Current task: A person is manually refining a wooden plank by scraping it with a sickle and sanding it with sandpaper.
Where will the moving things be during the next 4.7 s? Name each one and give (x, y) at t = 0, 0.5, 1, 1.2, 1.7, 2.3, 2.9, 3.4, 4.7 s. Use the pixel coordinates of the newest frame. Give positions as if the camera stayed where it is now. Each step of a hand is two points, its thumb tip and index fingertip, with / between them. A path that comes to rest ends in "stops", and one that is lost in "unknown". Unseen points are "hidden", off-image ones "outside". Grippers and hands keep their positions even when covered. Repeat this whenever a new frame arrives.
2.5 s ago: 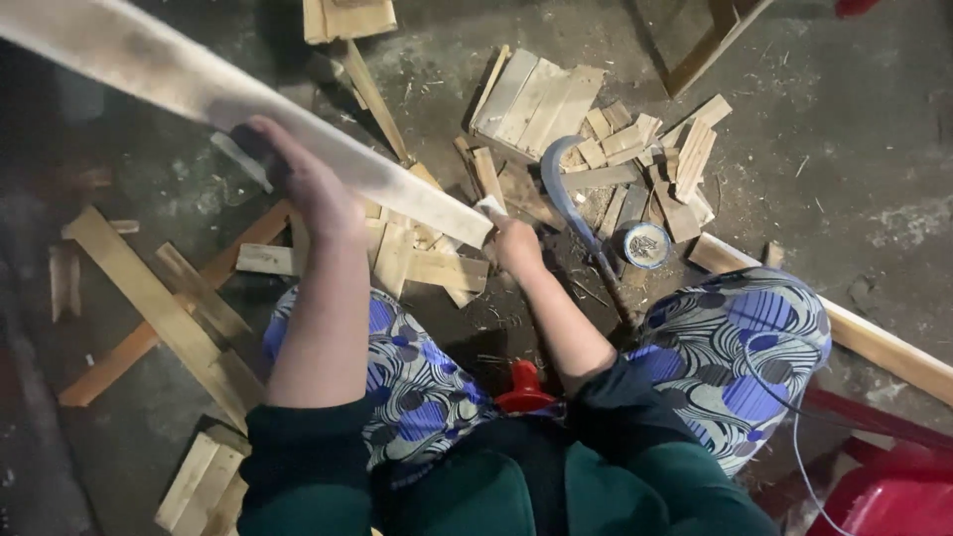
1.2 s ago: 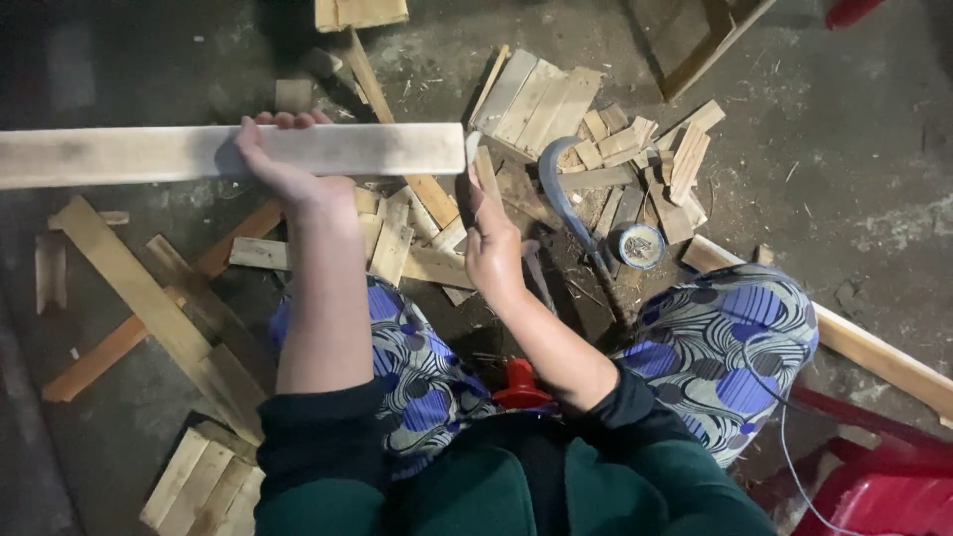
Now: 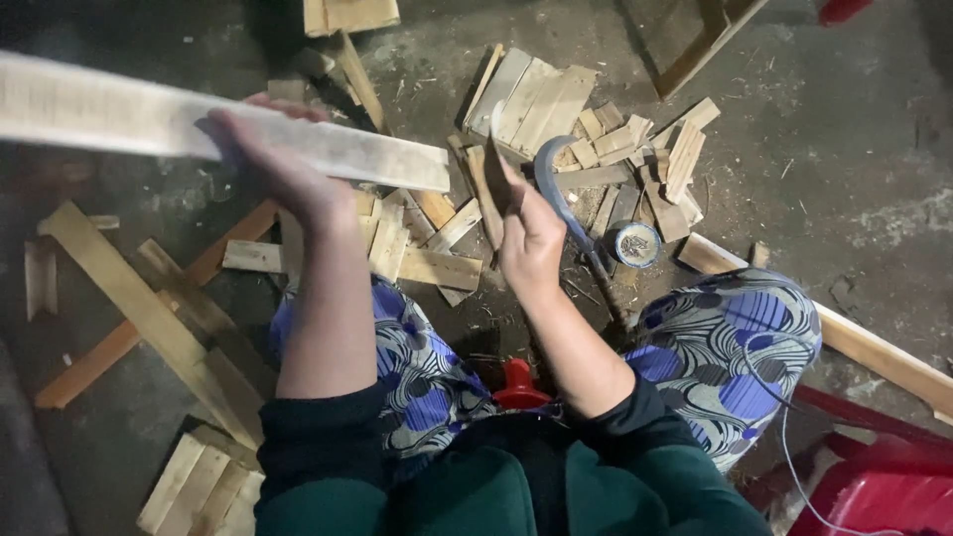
pale narrow wooden plank: (223, 130) (549, 73) (550, 138) (535, 156) (533, 126) (383, 146) (376, 162) (348, 154) (328, 152)
maroon sandpaper with white back: (496, 131) (554, 152) (554, 180) (537, 136) (586, 147) (542, 150) (554, 187) (520, 170) (515, 217)
left hand: (217, 118)/(272, 108) (520, 209)/(472, 148) (473, 202)/(461, 161) (478, 200)/(469, 151) (397, 116)/(388, 107) (342, 128)/(379, 103) (277, 143)/(329, 102) (262, 132)/(316, 99) (221, 141)/(246, 99)
right hand: (511, 204)/(488, 168) (551, 196)/(541, 184) (564, 190)/(567, 164) (559, 155)/(565, 143) (623, 148)/(602, 158) (547, 169)/(529, 163) (548, 206)/(540, 191) (521, 179)/(510, 179) (530, 236)/(516, 215)

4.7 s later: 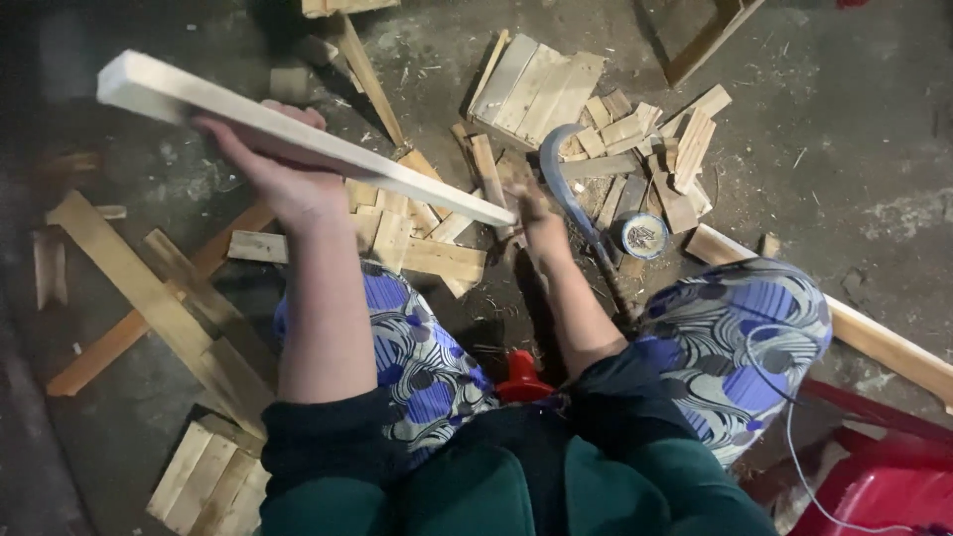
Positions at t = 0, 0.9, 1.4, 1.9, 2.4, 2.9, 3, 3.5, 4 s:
pale narrow wooden plank: (320, 146) (281, 126) (277, 120) (264, 121) (483, 116) (275, 106) (369, 111) (437, 120) (376, 97)
maroon sandpaper with white back: (515, 208) (510, 170) (515, 178) (510, 166) (517, 167) (472, 233) (461, 229) (494, 202) (471, 241)
left hand: (207, 138)/(234, 92) (310, 125)/(347, 111) (302, 121)/(317, 89) (282, 123)/(313, 92) (481, 160)/(459, 169) (289, 124)/(266, 115) (396, 166)/(378, 137) (476, 160)/(451, 173) (390, 169)/(389, 143)
right hand: (531, 229)/(516, 207) (498, 174)/(492, 167) (498, 199)/(492, 175) (498, 189)/(484, 162) (503, 198)/(487, 170) (490, 246)/(474, 233) (478, 245)/(457, 231) (502, 211)/(487, 178) (461, 258)/(461, 243)

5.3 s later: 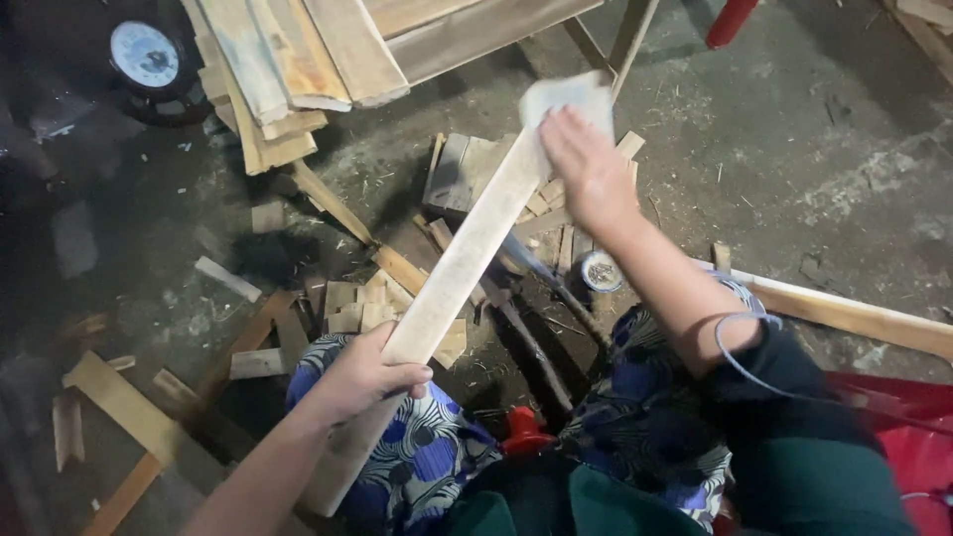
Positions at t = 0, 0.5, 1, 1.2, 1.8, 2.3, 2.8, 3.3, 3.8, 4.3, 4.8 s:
pale narrow wooden plank: (444, 293) (453, 293) (432, 287) (456, 307) (470, 323) (469, 319) (486, 309) (499, 298) (536, 274) (612, 197) (391, 38)
maroon sandpaper with white back: (566, 107) (591, 100) (558, 107) (565, 119) (571, 135) (583, 121) (505, 166) (569, 126) (620, 141) (703, 95) (530, 153)
left hand: (434, 375)/(423, 356) (417, 363)/(414, 349) (418, 325)/(404, 300) (443, 341)/(434, 332) (463, 384)/(452, 340) (434, 386)/(462, 378) (450, 390)/(481, 383) (463, 387)/(496, 375) (507, 379)/(523, 356) (518, 439)/(531, 395) (430, 193)/(441, 173)
right hand: (543, 168)/(531, 134) (575, 145)/(562, 119) (543, 160)/(526, 132) (550, 175)/(537, 145) (569, 181)/(541, 157) (577, 156)/(560, 135) (519, 218)/(495, 202) (575, 184)/(565, 143) (626, 141)/(599, 144) (693, 106)/(663, 103) (542, 185)/(536, 194)

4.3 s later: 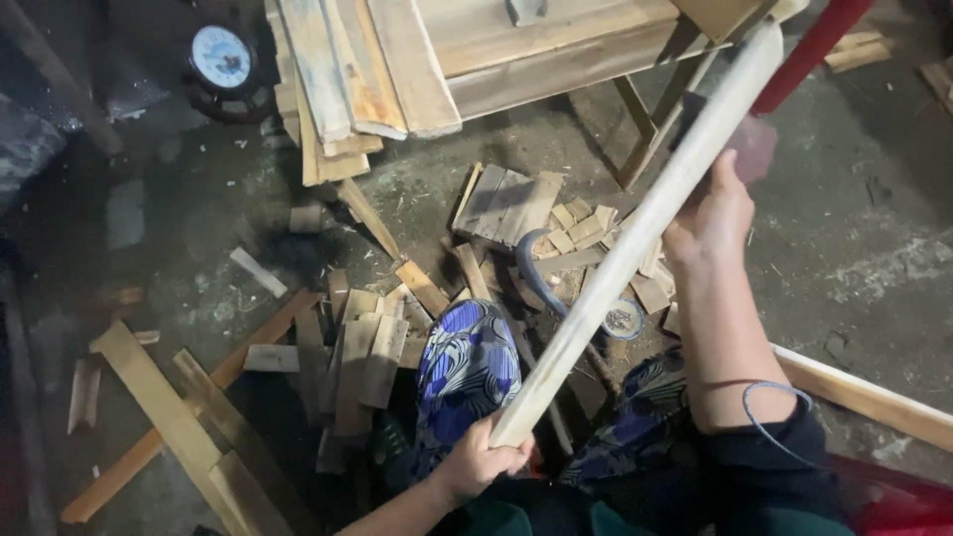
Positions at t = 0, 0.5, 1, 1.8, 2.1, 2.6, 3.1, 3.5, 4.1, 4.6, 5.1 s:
pale narrow wooden plank: (640, 231) (461, 66) (402, 43) (400, 57) (407, 27) (407, 27) (407, 27) (407, 27) (407, 27) hidden hidden
maroon sandpaper with white back: (740, 146) (566, 181) (554, 205) (551, 212) (548, 215) (530, 303) (524, 308) (519, 312) (512, 318) (498, 387) (507, 344)
wide tan wooden plank: (718, 15) (718, 15) (718, 15) (718, 15) (718, 15) (718, 15) (715, 1) outside (480, 94) (528, 257) (386, 278)
left hand: (518, 455)/(536, 414) (469, 205)/(482, 188) (403, 81)/(433, 104) (411, 124)/(435, 141) (444, 134)/(454, 155) (647, 86)/(682, 12) (678, 35)/outside outside (425, 174)/(412, 134) (336, 287)/(353, 259) (242, 321)/(255, 298)
right hand: (729, 156)/(701, 149) (573, 212)/(566, 220) (562, 224)/(563, 242) (559, 237)/(557, 236) (557, 239)/(559, 232) (561, 304)/(565, 312) (545, 306)/(550, 311) (557, 310)/(563, 317) (544, 312)/(550, 327) (498, 393)/(519, 390) (536, 362)/(537, 365)

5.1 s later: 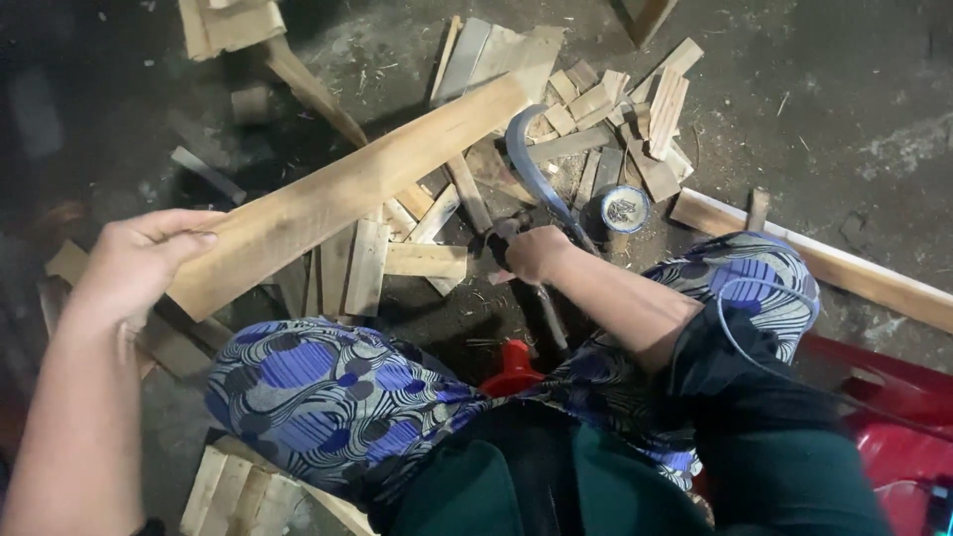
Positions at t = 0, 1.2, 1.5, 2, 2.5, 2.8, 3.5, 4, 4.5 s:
maroon sandpaper with white back: (503, 250) (404, 154) (356, 132) (463, 176) (422, 136) (376, 131) (378, 145) (418, 145) (471, 131)
wide tan wooden plank: (357, 186) (251, 159) (265, 134) (235, 151) (251, 147) (246, 129) (270, 95) (233, 139) (217, 141)
left hand: (200, 245)/(212, 218) (12, 169)/outside (143, 150)/(136, 68) (122, 148)/(93, 95) (199, 149)/(196, 84) (245, 146)/(253, 85) (315, 122)/(351, 91) (212, 146)/(254, 101) (123, 162)/(171, 99)
right hand: (534, 268)/(535, 271) (412, 199)/(394, 165) (367, 189)/(347, 158) (457, 202)/(449, 182) (429, 180)/(414, 152) (395, 188)/(371, 153) (394, 190)/(379, 157) (422, 168)/(414, 142) (467, 139)/(468, 131)

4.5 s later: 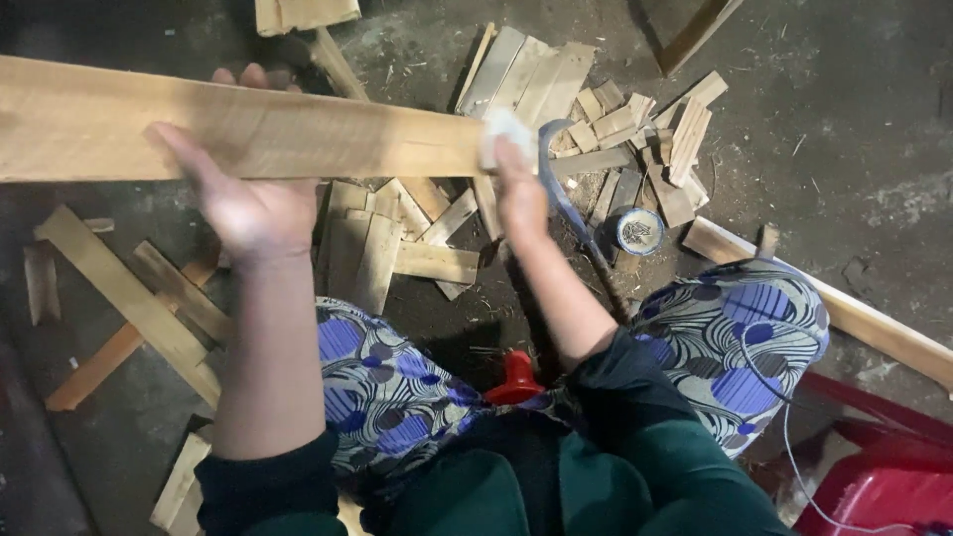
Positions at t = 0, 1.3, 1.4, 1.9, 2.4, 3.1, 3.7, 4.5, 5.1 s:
maroon sandpaper with white back: (508, 141) (461, 120) (468, 119) (528, 77) (634, 10) outside (643, 29) (611, 56) (577, 44)
wide tan wooden plank: (276, 134) (431, 32) (445, 28) (540, 44) (630, 79) (629, 73) (629, 74) (628, 27) (580, 23)
left hand: (163, 140)/(219, 78) (703, 345)/(704, 297) (733, 343)/(715, 306) (799, 373)/(782, 370) (681, 390)/(701, 381) (645, 381)/(650, 348) (784, 370)/(744, 339) (677, 436)/(711, 419) (503, 241)/(500, 217)
right hand: (505, 150)/(503, 140) (499, 140)/(509, 146) (505, 136)/(503, 135) (566, 102)/(572, 101) (646, 48)/(643, 51) (644, 42)/(639, 35) (635, 60)/(642, 47) (620, 76)/(609, 56) (591, 57)/(594, 23)

